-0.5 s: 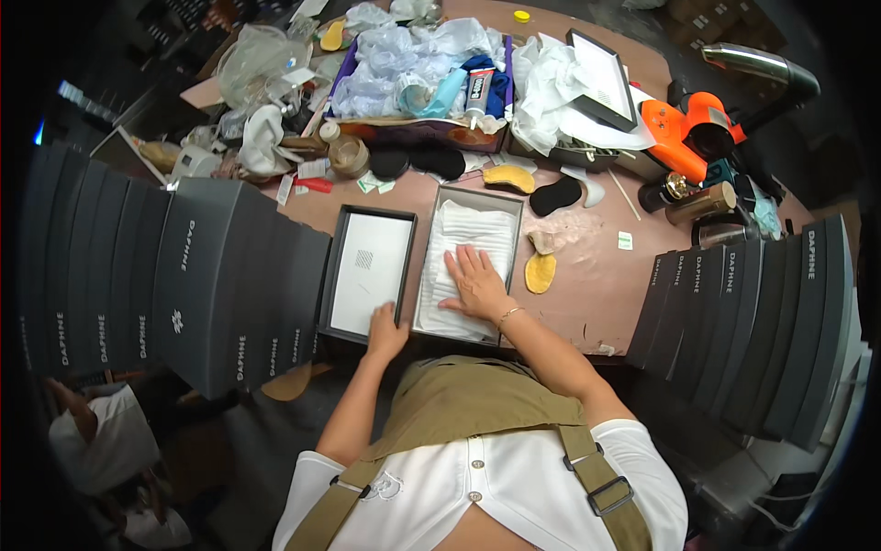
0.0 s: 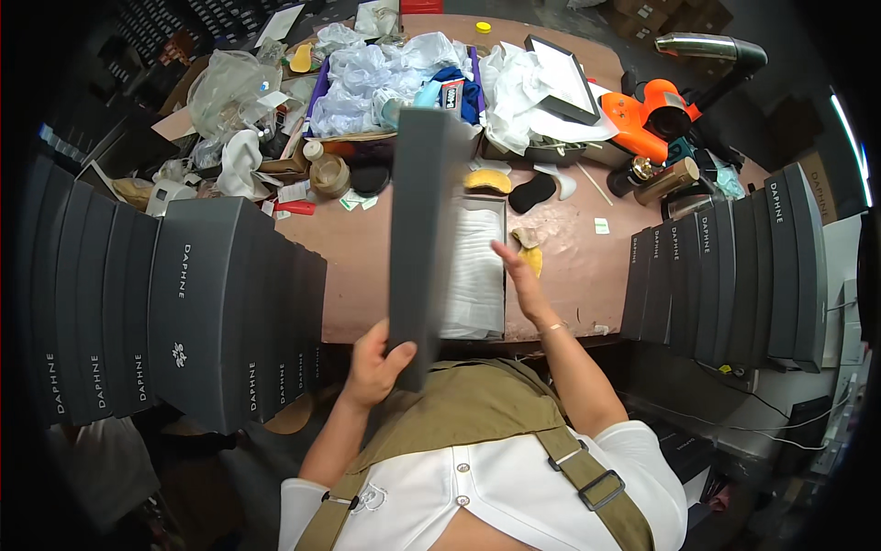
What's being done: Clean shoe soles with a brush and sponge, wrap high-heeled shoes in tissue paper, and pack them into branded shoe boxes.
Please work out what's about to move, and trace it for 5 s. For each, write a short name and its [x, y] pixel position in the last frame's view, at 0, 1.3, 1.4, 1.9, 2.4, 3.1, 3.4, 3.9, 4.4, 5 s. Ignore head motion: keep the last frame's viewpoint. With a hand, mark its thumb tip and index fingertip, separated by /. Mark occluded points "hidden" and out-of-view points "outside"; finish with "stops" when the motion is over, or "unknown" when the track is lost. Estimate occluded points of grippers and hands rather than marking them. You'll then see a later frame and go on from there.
dark gray shoe box lid: [424, 248] [861, 290] [852, 271] [831, 252] stops
dark gray shoe box base: [471, 270] [815, 326] [818, 297] [812, 255] stops
closed dark gray Daphne shoe box: [207, 306] [207, 306] [207, 306] [207, 306] [207, 306] [462, 278] [457, 275] [204, 293] stops
left hand: [413, 334]/[421, 319] [853, 272]/[832, 248] [849, 322]/[832, 273] [605, 322]/[618, 273] [162, 385]/[159, 383] [432, 309]/[434, 308] [430, 308]/[424, 303] [188, 498]/[155, 452] [409, 370]/[404, 341] [365, 204]/[357, 194]
right hand: [508, 265]/[491, 252] [838, 408]/[850, 368] [843, 386]/[841, 353] [707, 363]/[709, 343] [283, 349]/[287, 290] [490, 281]/[492, 270] [497, 290]/[494, 276] [311, 355]/[299, 297] [489, 330]/[482, 317] [468, 246]/[461, 236]

